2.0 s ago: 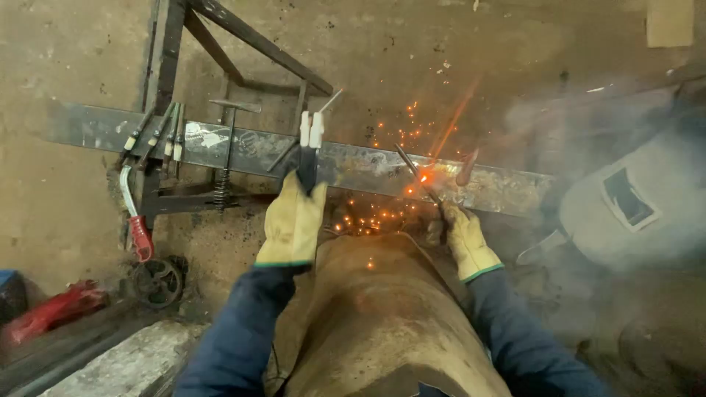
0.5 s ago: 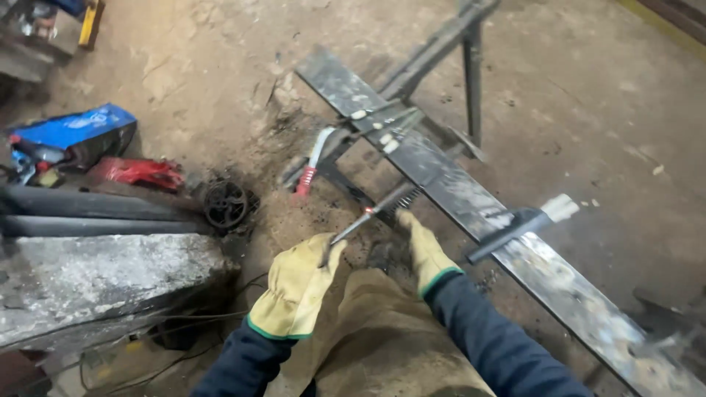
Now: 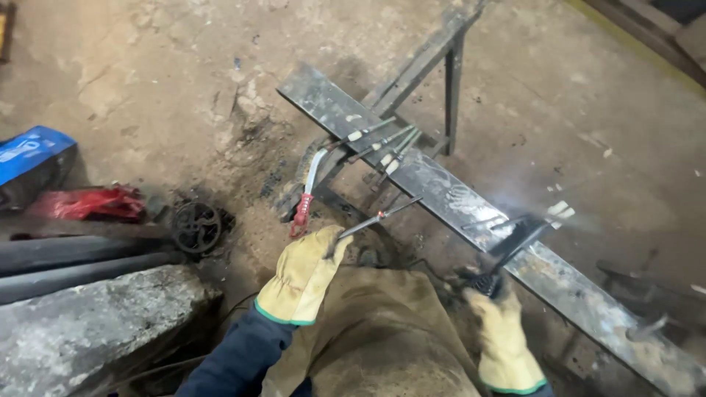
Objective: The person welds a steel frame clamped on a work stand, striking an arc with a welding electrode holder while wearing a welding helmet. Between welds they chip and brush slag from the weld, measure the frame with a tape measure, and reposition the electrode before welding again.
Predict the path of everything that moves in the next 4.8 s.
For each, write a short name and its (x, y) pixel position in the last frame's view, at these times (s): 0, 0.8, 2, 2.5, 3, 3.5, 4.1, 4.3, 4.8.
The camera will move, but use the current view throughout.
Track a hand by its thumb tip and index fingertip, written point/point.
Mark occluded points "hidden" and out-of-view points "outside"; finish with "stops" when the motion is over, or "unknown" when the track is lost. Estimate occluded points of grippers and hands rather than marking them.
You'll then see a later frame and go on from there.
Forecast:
long welded steel rod: (381, 216) (405, 225) (418, 239) (400, 220) (406, 217) (387, 200) (381, 207) (383, 213) (409, 227)
chipping hammer with spring handle: (502, 259) (447, 276) (457, 281) (521, 283) (522, 294) (507, 297) (447, 202) (432, 202) (446, 217)
left hand: (338, 255)/(342, 245) (368, 243)/(367, 232) (380, 247)/(384, 232) (362, 236)/(362, 227) (369, 232)/(372, 231) (354, 226)/(362, 232) (346, 233)/(354, 244) (345, 237)/(352, 243) (366, 238)/(368, 247)
right hand: (475, 283)/(480, 259) (442, 304)/(445, 300) (457, 313)/(452, 310) (498, 322)/(500, 317) (489, 325)/(494, 327) (480, 325)/(484, 324) (406, 235)/(435, 220) (417, 225)/(390, 228) (414, 257)/(405, 250)

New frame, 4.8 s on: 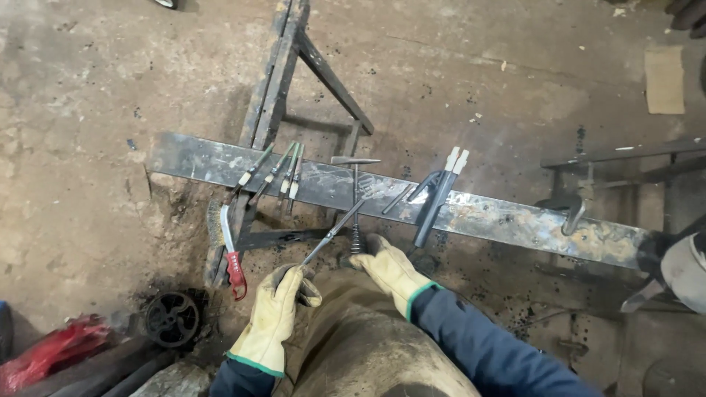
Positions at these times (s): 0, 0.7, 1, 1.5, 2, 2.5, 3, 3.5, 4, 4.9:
long welded steel rod: (332, 233) (398, 279) (416, 269) (430, 251) (444, 242) (476, 261) (470, 263) (470, 261) (468, 261) (461, 263)
chipping hammer with spring handle: (356, 204) (308, 207) stops
left hand: (297, 267)/(307, 272) (365, 294)/(361, 293) (388, 286)/(383, 287) (401, 264)/(400, 267) (405, 257)/(406, 262) (446, 250)/(438, 243) (350, 226)/(369, 192) (330, 238)/(368, 202) (330, 243)/(372, 198) (404, 264)/(430, 221)
right hand: (364, 250)/(358, 247) (441, 298)/(451, 302) (442, 297)/(451, 294) (467, 296)/(479, 275) (463, 291)/(487, 261) (495, 281)/(501, 262) (493, 281)/(500, 265) (490, 282)/(502, 262) (492, 278)/(502, 260) (488, 284)/(494, 268)

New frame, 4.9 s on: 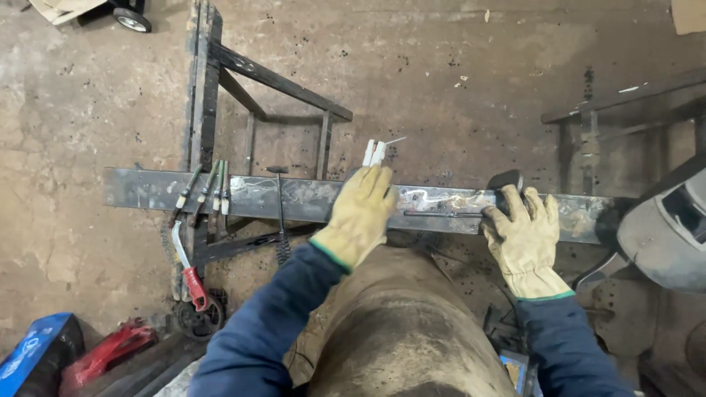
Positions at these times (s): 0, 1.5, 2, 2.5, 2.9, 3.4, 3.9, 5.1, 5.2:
steel C-clamp: (509, 182) (509, 182) (509, 182) (514, 182) (502, 200) (483, 198) (469, 210) (469, 208) (488, 192)
left hand: (384, 236)/(395, 186) (399, 235)/(404, 188) (398, 240)/(402, 188) (402, 243)/(404, 187) (496, 200)/(524, 177) (477, 182)/(472, 183) (475, 188)/(471, 188) stops
right hand: (487, 228)/(488, 211) (487, 231)/(488, 213) (486, 228)/(483, 209) (494, 225)/(499, 205) (463, 258)/(481, 250) (463, 230)/(466, 213) (494, 222)/(482, 211) (481, 237)/(479, 220) (481, 249)/(483, 233)

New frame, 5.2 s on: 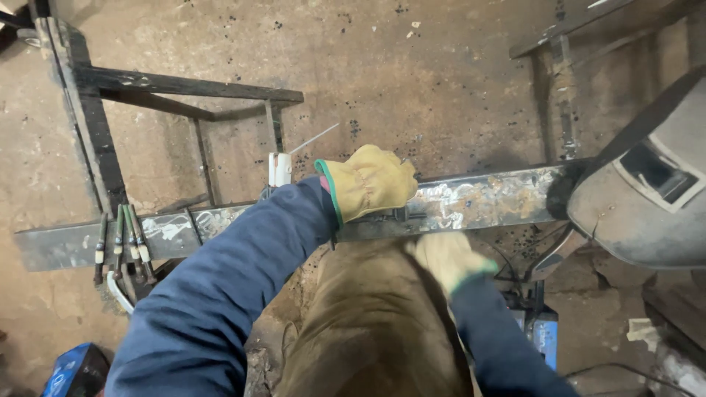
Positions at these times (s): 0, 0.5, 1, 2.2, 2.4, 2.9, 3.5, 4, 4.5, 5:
long welded steel rod: (384, 218) (381, 225) (382, 221) (390, 218) (393, 203) stops
left hand: (402, 194)/(404, 192) (409, 193)/(400, 189) (402, 195)/(398, 190) (394, 204)/(395, 197) (393, 207)/(394, 202) (394, 206)/(392, 203) (397, 208)/(392, 204) (406, 204)/(403, 199) (412, 197)/(408, 191) (416, 188)/(410, 183)
right hand: (437, 242)/(439, 223) (427, 229)/(425, 212) (422, 224)/(428, 210) (425, 225)/(428, 210) (434, 239)/(442, 222) (426, 236)/(424, 211) (425, 237)/(425, 213) (429, 241)/(430, 219) stops

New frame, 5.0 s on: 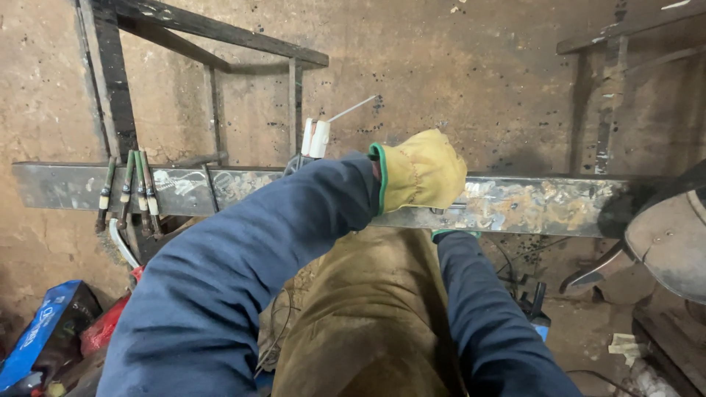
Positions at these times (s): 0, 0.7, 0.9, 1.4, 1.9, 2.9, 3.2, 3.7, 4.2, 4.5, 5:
steel C-clamp: (438, 208) (444, 208) (444, 206) (440, 208) (455, 170) stops
short steel rod: (355, 243) (355, 243) (355, 243) (355, 243) (355, 243) (358, 203) (363, 200) stops
left hand: (446, 189)/(439, 182) (452, 191)/(444, 184) (452, 189)/(446, 181) (442, 186)/(448, 177) (324, 201)/(329, 183) (339, 201)/(347, 177) (355, 196)/(360, 161) (361, 222)/(360, 162) (357, 224)/(361, 165) stops
right hand: (439, 237)/(444, 216) (437, 236)/(444, 218) (439, 237)/(445, 219) (435, 227)/(442, 210) (385, 263)/(390, 242) (383, 220)/(381, 211) (383, 237)/(379, 235) (386, 224)/(383, 219) (389, 223)/(386, 217) (389, 219)/(382, 217) (373, 207)/(359, 223)

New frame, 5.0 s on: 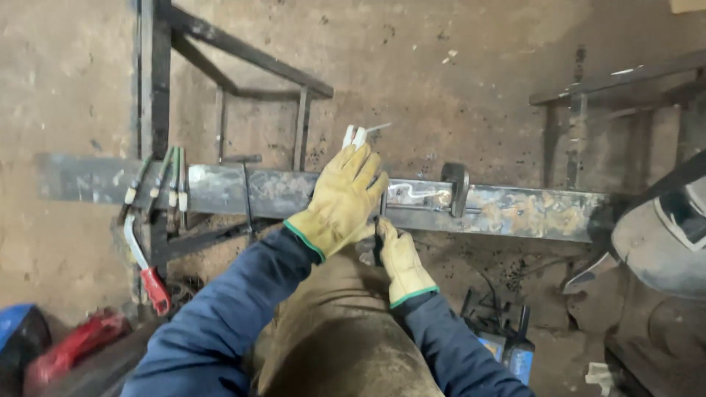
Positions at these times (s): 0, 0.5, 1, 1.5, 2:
short steel rod: (384, 204) (392, 205) (397, 210) stops
left hand: (377, 222)/(384, 171) (367, 229)/(394, 177) (383, 231)/(402, 174) (384, 246)/(400, 178) (391, 237)/(398, 180)
right hand: (384, 216)/(368, 231) (390, 227)/(386, 225) (387, 230)/(387, 228) (401, 242)/(432, 209) (399, 246)/(414, 211)

